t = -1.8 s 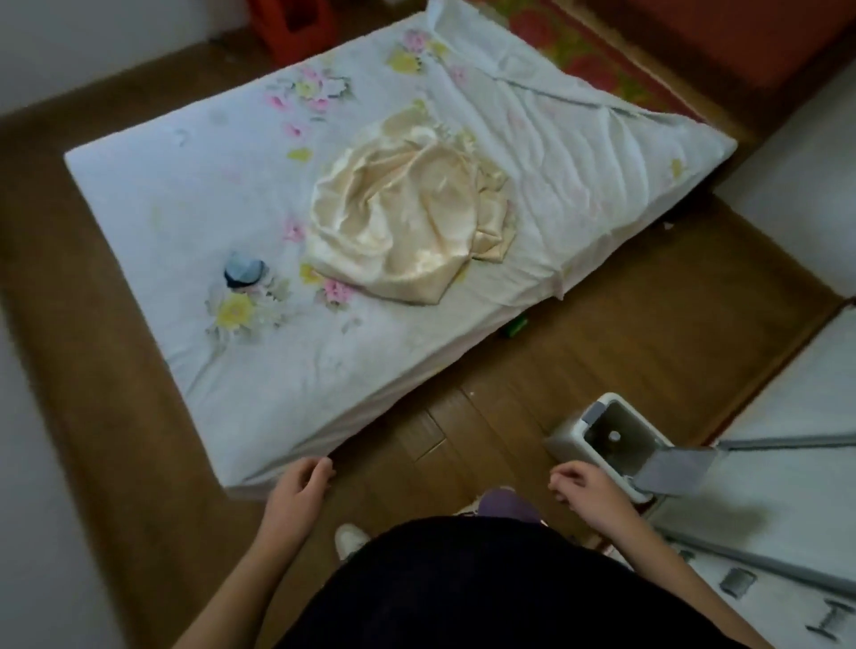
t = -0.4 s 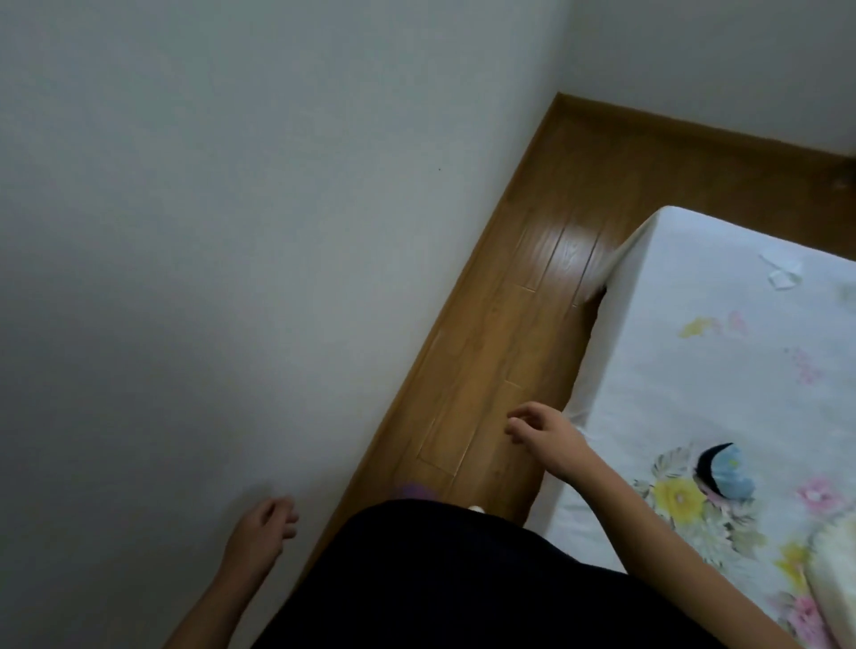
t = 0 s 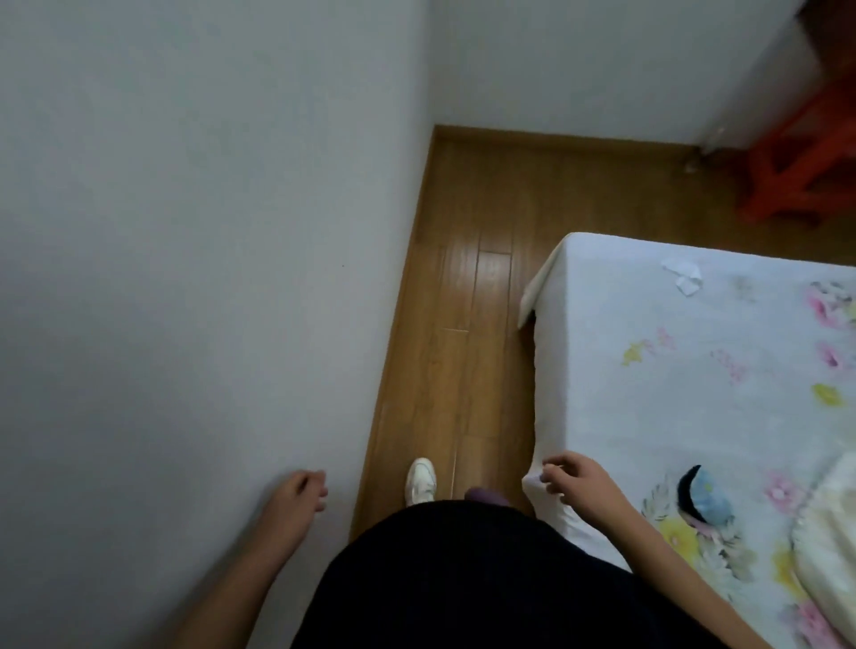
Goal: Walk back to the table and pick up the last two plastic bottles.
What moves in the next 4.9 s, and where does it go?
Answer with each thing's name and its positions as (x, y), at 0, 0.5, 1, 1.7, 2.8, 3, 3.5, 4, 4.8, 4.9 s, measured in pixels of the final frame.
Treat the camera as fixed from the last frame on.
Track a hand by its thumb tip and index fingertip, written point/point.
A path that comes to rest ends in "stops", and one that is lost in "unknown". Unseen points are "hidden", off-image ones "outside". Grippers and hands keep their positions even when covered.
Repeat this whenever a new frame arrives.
left hand: (320, 478)/(328, 491) (414, 265)/(419, 277) (381, 229)/(385, 237) (480, 69)/(481, 76) (634, 14)/(620, 21) (708, 17)/(699, 19) (807, 35)/(795, 36) outside outside outside
right hand: (544, 468)/(541, 469) (589, 369)/(582, 370) (533, 161)/(529, 167) (601, 128)/(596, 130) (738, 61)/(733, 60) (759, 73)/(757, 71) (829, 112)/(821, 108) outside outside outside

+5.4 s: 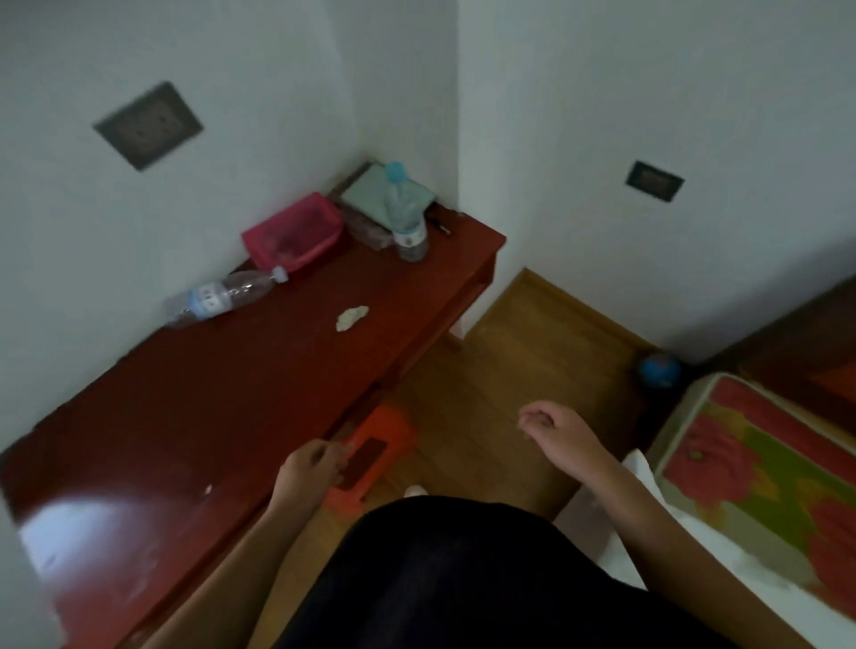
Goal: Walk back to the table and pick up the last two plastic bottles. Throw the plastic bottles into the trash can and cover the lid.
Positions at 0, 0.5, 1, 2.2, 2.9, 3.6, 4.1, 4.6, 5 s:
clear plastic bottle with teal cap: (405, 218) (405, 218) (410, 215) (383, 257) (382, 280) (303, 430) (245, 617) outside outside
clear plastic bottle with white cap: (223, 296) (223, 296) (223, 296) (236, 295) (241, 353) outside outside outside outside
left hand: (338, 446)/(346, 460) (276, 397)/(287, 400) (252, 353)/(264, 357) (241, 301)/(224, 269) (253, 337)/(227, 336) (289, 645)/outside outside outside outside
right hand: (518, 419)/(513, 413) (433, 346)/(430, 341) (400, 221)/(424, 210) (361, 247)/(375, 234) (360, 271)/(374, 264) (293, 443)/(274, 431) outside outside outside

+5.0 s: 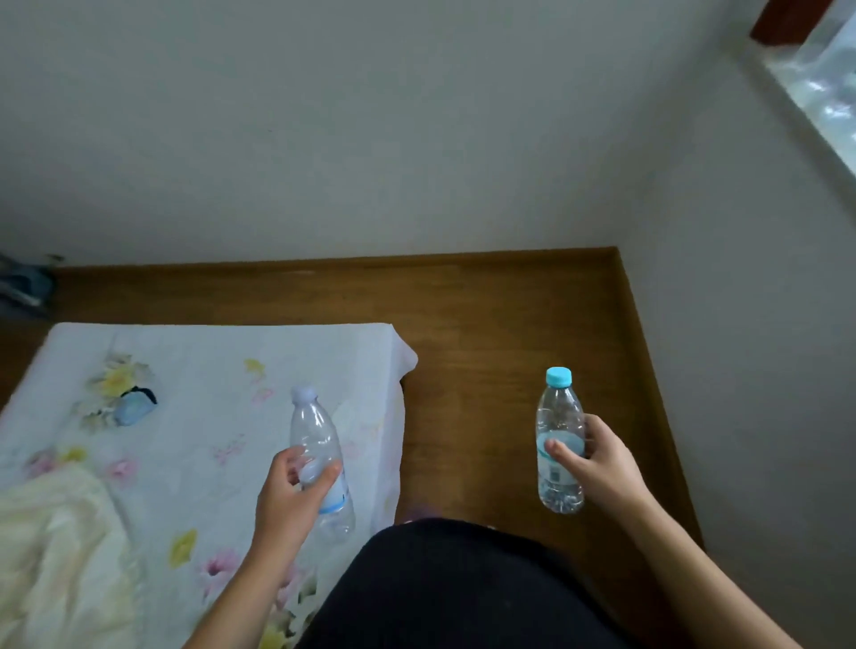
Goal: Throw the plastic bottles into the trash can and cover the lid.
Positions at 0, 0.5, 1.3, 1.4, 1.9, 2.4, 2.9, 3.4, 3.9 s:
clear plastic bottle with teal cap: (560, 444) (558, 286) (491, 138) (459, 130) (353, 128) (284, 129) (105, 147) (40, 161) outside
clear plastic bottle with white cap: (320, 464) (371, 306) (369, 164) (353, 177) (277, 201) (175, 160) (81, 213) outside outside
left hand: (338, 463)/(309, 449) (383, 314)/(361, 312) (381, 182)/(363, 192) (363, 193)/(345, 205) (289, 211)/(271, 228) (189, 170)/(177, 189) (95, 218)/(89, 244) outside outside
right hand: (545, 443)/(562, 424) (546, 282)/(563, 275) (484, 135)/(489, 136) (453, 127)/(456, 128) (346, 129)/(348, 125) (278, 132)/(280, 129) (99, 146)/(104, 153) (33, 164)/(38, 163) outside

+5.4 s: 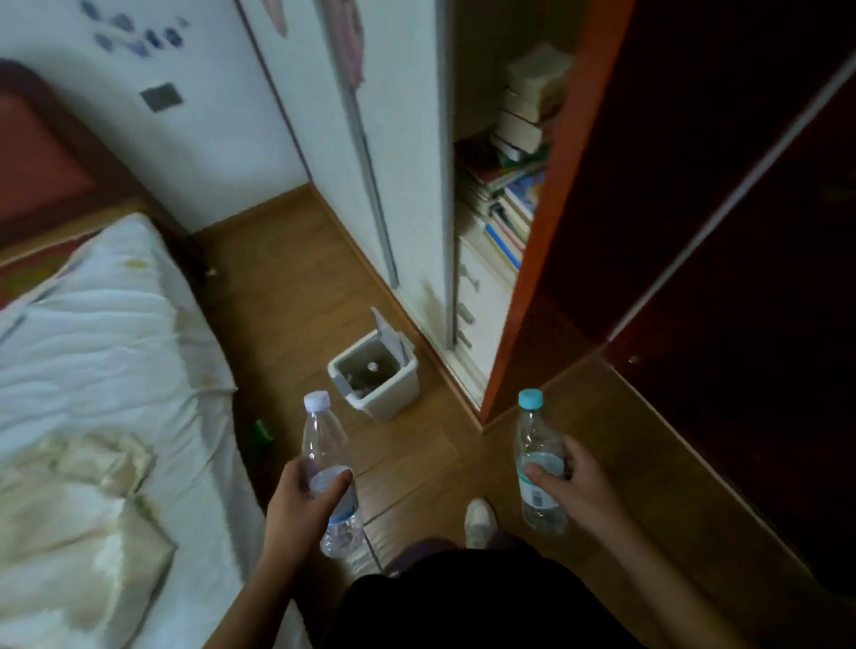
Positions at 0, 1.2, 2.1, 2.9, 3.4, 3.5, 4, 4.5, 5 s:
clear plastic bottle with teal cap: (539, 464) (371, 320) (378, 350) (372, 344) stops
clear plastic bottle with white cap: (330, 476) (305, 309) (345, 339) (341, 348) (336, 356) (336, 359) (358, 350) stops
left hand: (348, 474)/(324, 468) (324, 329)/(307, 315) (355, 358)/(344, 348) (314, 397)/(314, 404) (302, 402)/(303, 403) (299, 401)/(301, 404) (301, 401)/(301, 401) (313, 399)/(313, 400) (311, 404)/(311, 405)
right hand: (520, 469)/(536, 443) (354, 318)/(369, 307) (371, 356)/(380, 340) (370, 360)/(372, 356) (330, 366)/(337, 354) (330, 368)/(337, 358) (366, 349)/(373, 343) (353, 352)/(358, 343) (353, 356)/(357, 348)

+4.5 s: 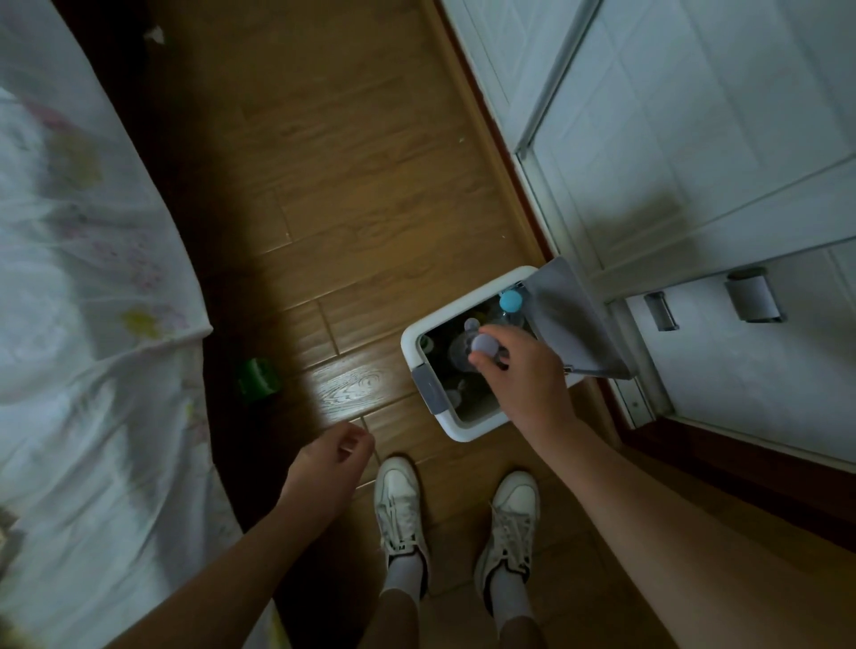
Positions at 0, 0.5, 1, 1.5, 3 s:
gray trash can lid: (575, 318) (575, 318) (575, 318) (575, 318) (503, 353)
left hand: (370, 437)/(372, 446) (363, 440)/(363, 444) (372, 433)/(373, 438) (368, 421)/(369, 427) (339, 459)/(339, 463)
right hand: (474, 351)/(482, 323) (458, 342)/(465, 319) (478, 384)/(488, 366) (472, 373)/(471, 378) (454, 411)/(478, 359)

